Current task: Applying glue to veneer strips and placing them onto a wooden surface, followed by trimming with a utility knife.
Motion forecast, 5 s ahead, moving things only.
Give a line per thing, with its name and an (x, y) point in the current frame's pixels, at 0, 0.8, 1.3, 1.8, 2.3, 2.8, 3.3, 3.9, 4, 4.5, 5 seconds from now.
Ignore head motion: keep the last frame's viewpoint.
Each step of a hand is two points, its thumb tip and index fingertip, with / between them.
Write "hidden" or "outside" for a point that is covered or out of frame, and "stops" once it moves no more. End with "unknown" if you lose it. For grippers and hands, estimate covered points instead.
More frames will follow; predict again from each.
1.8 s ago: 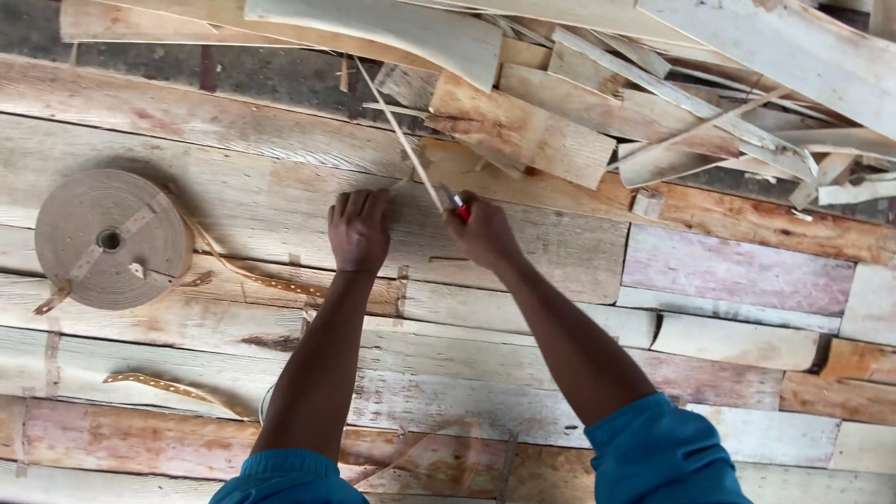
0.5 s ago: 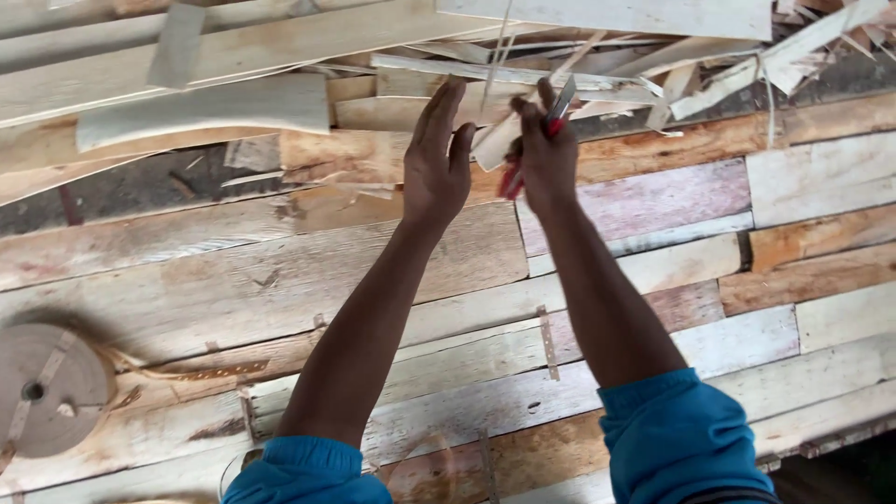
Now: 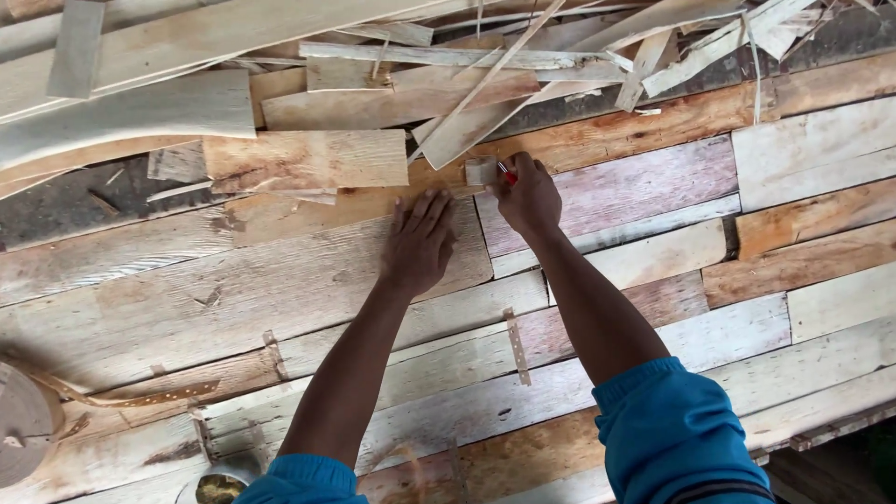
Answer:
red utility knife: (507, 174) (507, 175) (524, 204) (525, 200) (519, 172) (495, 163) (510, 168) (550, 193) (547, 199) (562, 205) (562, 214)
small square veneer piece: (480, 172) (480, 172) (480, 172) (480, 172) (480, 172) (479, 169) (492, 199) (502, 58) stops
left hand: (452, 238)/(455, 200) (467, 249)/(457, 204) (463, 248)/(450, 210) (465, 247)/(449, 209) (465, 251)/(442, 199) (476, 238)/(451, 191) (485, 230)/(458, 176) (496, 224)/(472, 173) (495, 220)/(472, 173) (498, 229)/(475, 177) (500, 227)/(480, 179)
right hand: (493, 185)/(508, 167) (492, 184)/(508, 175) (478, 207)/(486, 201) (483, 201)/(490, 193) (472, 193)/(492, 186) (485, 176)/(497, 156) (494, 188)/(507, 171) (530, 222)/(526, 174) (529, 229)/(524, 179) (533, 260)/(516, 188) (531, 263)/(510, 198)

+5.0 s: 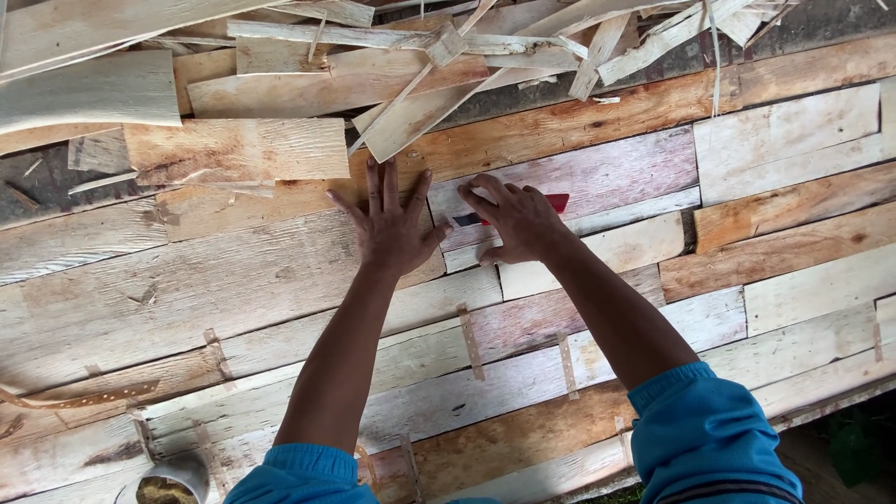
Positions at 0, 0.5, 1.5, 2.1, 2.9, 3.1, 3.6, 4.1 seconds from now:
red utility knife: (512, 211) (510, 209) (503, 212) (501, 218) (463, 355) (464, 349) (498, 325) (445, 319)
left hand: (450, 225)/(430, 174) (453, 227)/(433, 177) (439, 241)/(418, 185) (441, 245)/(428, 193) (419, 377)/(401, 332) (414, 376)/(401, 331) (415, 369)/(403, 327) (417, 367)/(403, 325)
right hand: (481, 262)/(460, 194) (470, 261)/(465, 181) (468, 256)/(457, 188) (467, 259)/(454, 191) (460, 365)/(456, 324) (461, 350)/(455, 317) (448, 328)/(454, 318) (445, 328)/(446, 315)

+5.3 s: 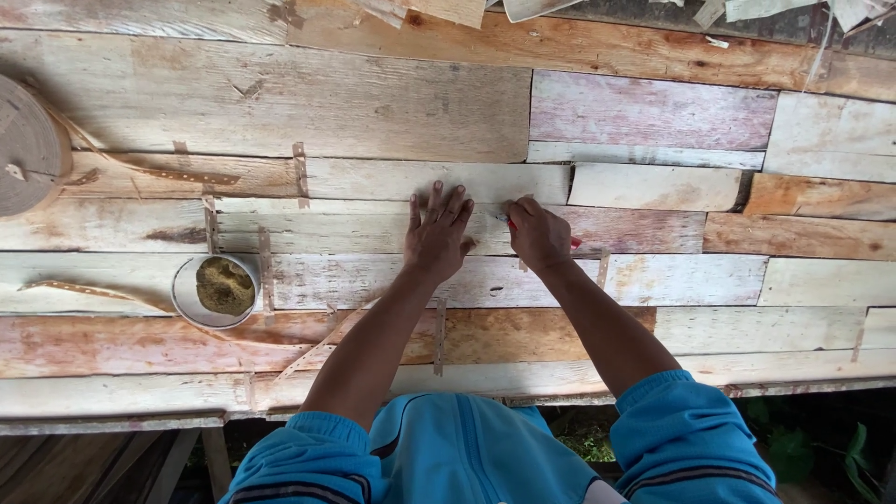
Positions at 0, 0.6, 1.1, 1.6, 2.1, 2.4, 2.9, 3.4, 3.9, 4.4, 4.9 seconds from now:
red utility knife: (529, 228) (528, 242) (526, 256) (562, 203) (548, 196) (547, 202) (548, 201) (549, 202) (538, 196) (556, 193) (556, 212)
left hand: (473, 243)/(470, 201) (477, 253)/(472, 202) (473, 267)/(473, 205) (472, 272)/(473, 205) (488, 277)/(490, 201) (516, 273)/(520, 198) stops
right hand: (508, 221)/(510, 211) (507, 233)/(507, 206) (507, 247)/(509, 215) (548, 200)/(552, 200) (536, 200)/(541, 196) (540, 203)/(543, 195) (541, 204)/(543, 196) (542, 203)/(543, 196) (536, 202)/(541, 194) (546, 200)/(552, 191) (535, 204)/(540, 198)

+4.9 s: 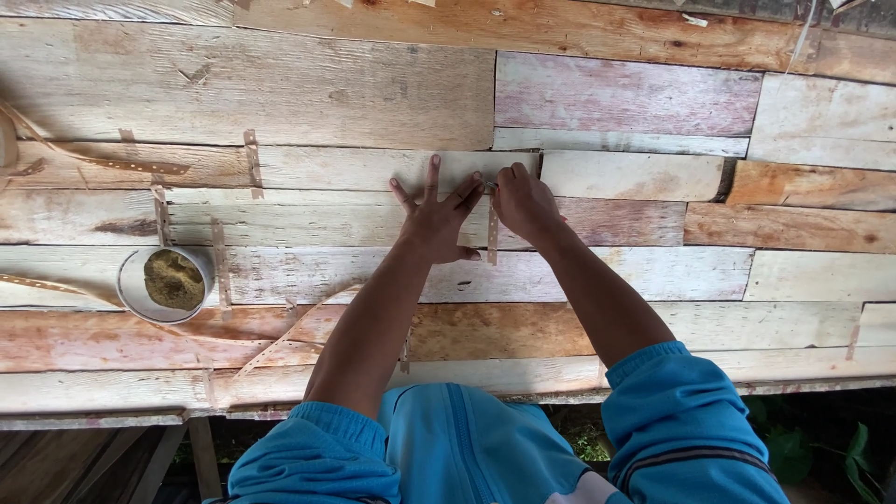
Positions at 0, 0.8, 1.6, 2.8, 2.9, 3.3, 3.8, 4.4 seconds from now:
red utility knife: (521, 199) (545, 213) (500, 186) (519, 192) (518, 191) (511, 185) (506, 187) (509, 177)
right hand: (498, 191)/(504, 185) (533, 211)/(549, 204) (484, 192)/(503, 188) (510, 196)/(504, 175) (505, 194)/(502, 180) (497, 185)/(501, 178) (493, 186)/(499, 179) (491, 186)/(515, 168)

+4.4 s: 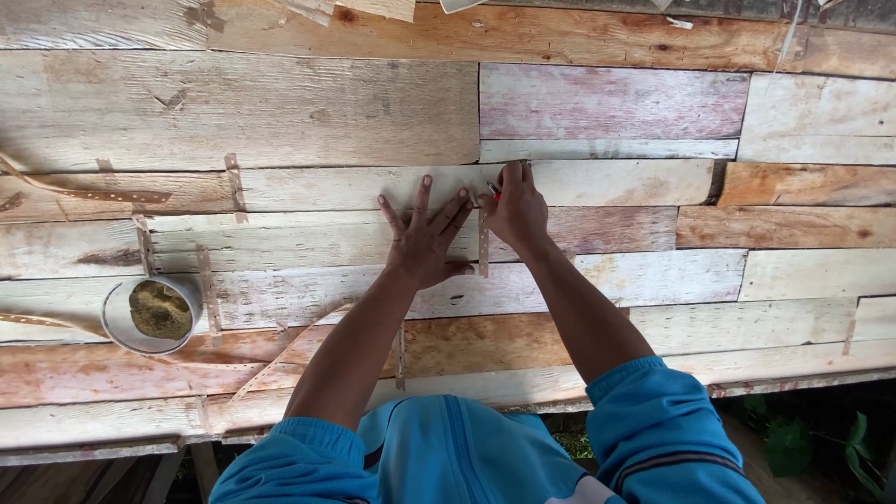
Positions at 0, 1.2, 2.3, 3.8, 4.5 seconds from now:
red utility knife: (497, 192) (488, 185) (517, 214) (367, 375) (264, 253)
left hand: (471, 272)/(469, 204) (475, 246)/(453, 188) (446, 316)/(424, 264) (268, 347)/(240, 318) (218, 312)/(195, 266)
right hand: (480, 201)/(503, 183) (469, 206)/(494, 184) (478, 200)/(499, 185) (312, 360)/(343, 344) (273, 261)/(277, 253)

